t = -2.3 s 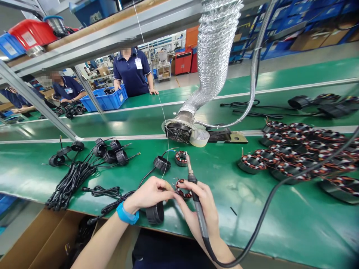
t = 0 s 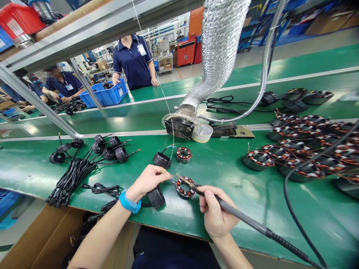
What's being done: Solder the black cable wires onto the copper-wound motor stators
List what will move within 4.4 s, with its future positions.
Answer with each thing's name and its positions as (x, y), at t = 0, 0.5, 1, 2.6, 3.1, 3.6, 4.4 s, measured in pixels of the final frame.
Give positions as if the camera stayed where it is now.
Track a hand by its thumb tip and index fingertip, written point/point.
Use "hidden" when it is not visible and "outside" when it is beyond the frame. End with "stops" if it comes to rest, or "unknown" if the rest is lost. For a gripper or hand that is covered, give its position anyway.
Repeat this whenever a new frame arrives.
soldering iron: (222, 204) (223, 206) (221, 204) (221, 222) (216, 221) (222, 217) (219, 214)
left hand: (173, 176)/(168, 183) (172, 175)/(166, 182) (173, 176)/(168, 182) (168, 182)/(170, 186) stops
right hand: (206, 190)/(197, 190) (207, 192)/(199, 191) (202, 188)/(195, 184) (206, 204)/(197, 202) (201, 204)/(193, 202) (208, 201)/(199, 199) (202, 196)/(196, 193)

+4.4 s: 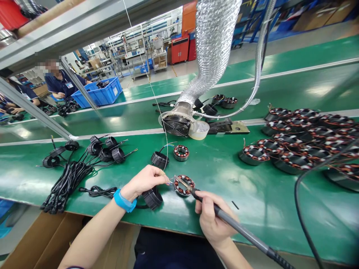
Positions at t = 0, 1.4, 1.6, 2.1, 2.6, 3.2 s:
soldering iron: (219, 212) (183, 198) (184, 200) (195, 196) (202, 198) (216, 215)
black motor housing with cable: (152, 197) (153, 205) (153, 204) (153, 203) (154, 204) (155, 205)
left hand: (168, 181)/(168, 187) (174, 188)/(165, 189) stops
right hand: (201, 195)/(194, 191) (179, 191)/(170, 179) (179, 192)/(171, 180) (185, 190)/(183, 180) (185, 192)/(192, 178) (201, 204)/(200, 197)

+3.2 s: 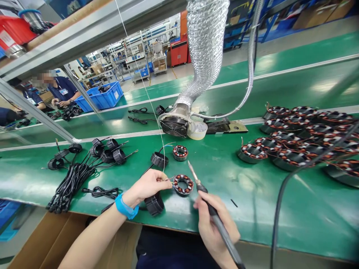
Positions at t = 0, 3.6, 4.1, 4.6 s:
soldering iron: (212, 211) (224, 222) (224, 222) (234, 219)
left hand: (175, 186)/(166, 188) (176, 183)/(165, 186) (172, 175)/(165, 181) (174, 185)/(169, 180)
right hand: (199, 201)/(197, 194) (213, 212)/(207, 207) (213, 212)/(206, 206) (224, 206)/(218, 202)

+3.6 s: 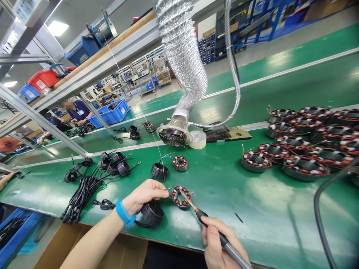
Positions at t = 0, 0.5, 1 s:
soldering iron: (220, 237) (220, 236) (226, 232)
left hand: (172, 195)/(164, 198) (169, 187)/(164, 193) (171, 196)/(168, 191)
right hand: (209, 226)/(202, 220) (208, 226)/(202, 219) (216, 219)/(210, 214)

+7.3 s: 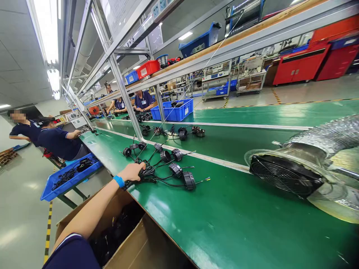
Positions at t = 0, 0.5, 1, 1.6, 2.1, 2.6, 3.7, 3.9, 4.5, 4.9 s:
copper-wound stator: hidden hidden outside outside outside outside (312, 249) (310, 249) (308, 246) (326, 251)
black motor housing with cable: (176, 170) (183, 173) (183, 173) (183, 173) (225, 201) (229, 237) (223, 219) stops
black motor housing with cable: (189, 181) (191, 185) (191, 185) (191, 185) (232, 214) outside (229, 259) stops
left hand: (138, 179)/(143, 169) (152, 184)/(148, 172) (153, 192)/(152, 178) (173, 172)/(166, 175) (226, 191)/(216, 187) (241, 234)/(240, 231) (314, 233)/(281, 231) (287, 224)/(269, 225) (312, 234)/(280, 232) (299, 251)/(273, 239)

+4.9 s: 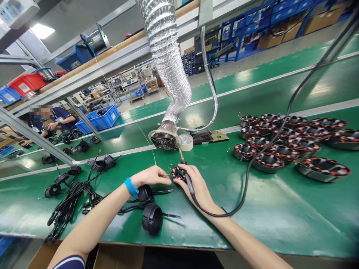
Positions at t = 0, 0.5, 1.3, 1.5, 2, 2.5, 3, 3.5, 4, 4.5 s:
soldering iron: (188, 179) (188, 178) (188, 179) (188, 179) (188, 179) (187, 178) (168, 169) (167, 167) (167, 169) (163, 171)
copper-wound stator: (179, 175) (179, 175) (179, 175) (179, 176) (179, 175) (177, 175) (161, 177) (159, 178) stops
left hand: (173, 183)/(168, 185) (175, 186)/(168, 185) (171, 166)/(169, 172) (171, 171)/(168, 177) (169, 170)/(166, 181) (159, 174)/(158, 177) (156, 173)/(153, 174) (151, 170)/(153, 177) (154, 169)/(154, 174) (155, 172)/(155, 176)
right hand: (177, 177)/(178, 166) (179, 177)/(178, 165) (179, 178)/(178, 166) (179, 178)/(178, 165) (179, 179)/(178, 165) (177, 178)/(176, 166) (159, 170)/(158, 160) (154, 168)/(158, 159) (156, 168)/(159, 160) (158, 169)/(152, 161)

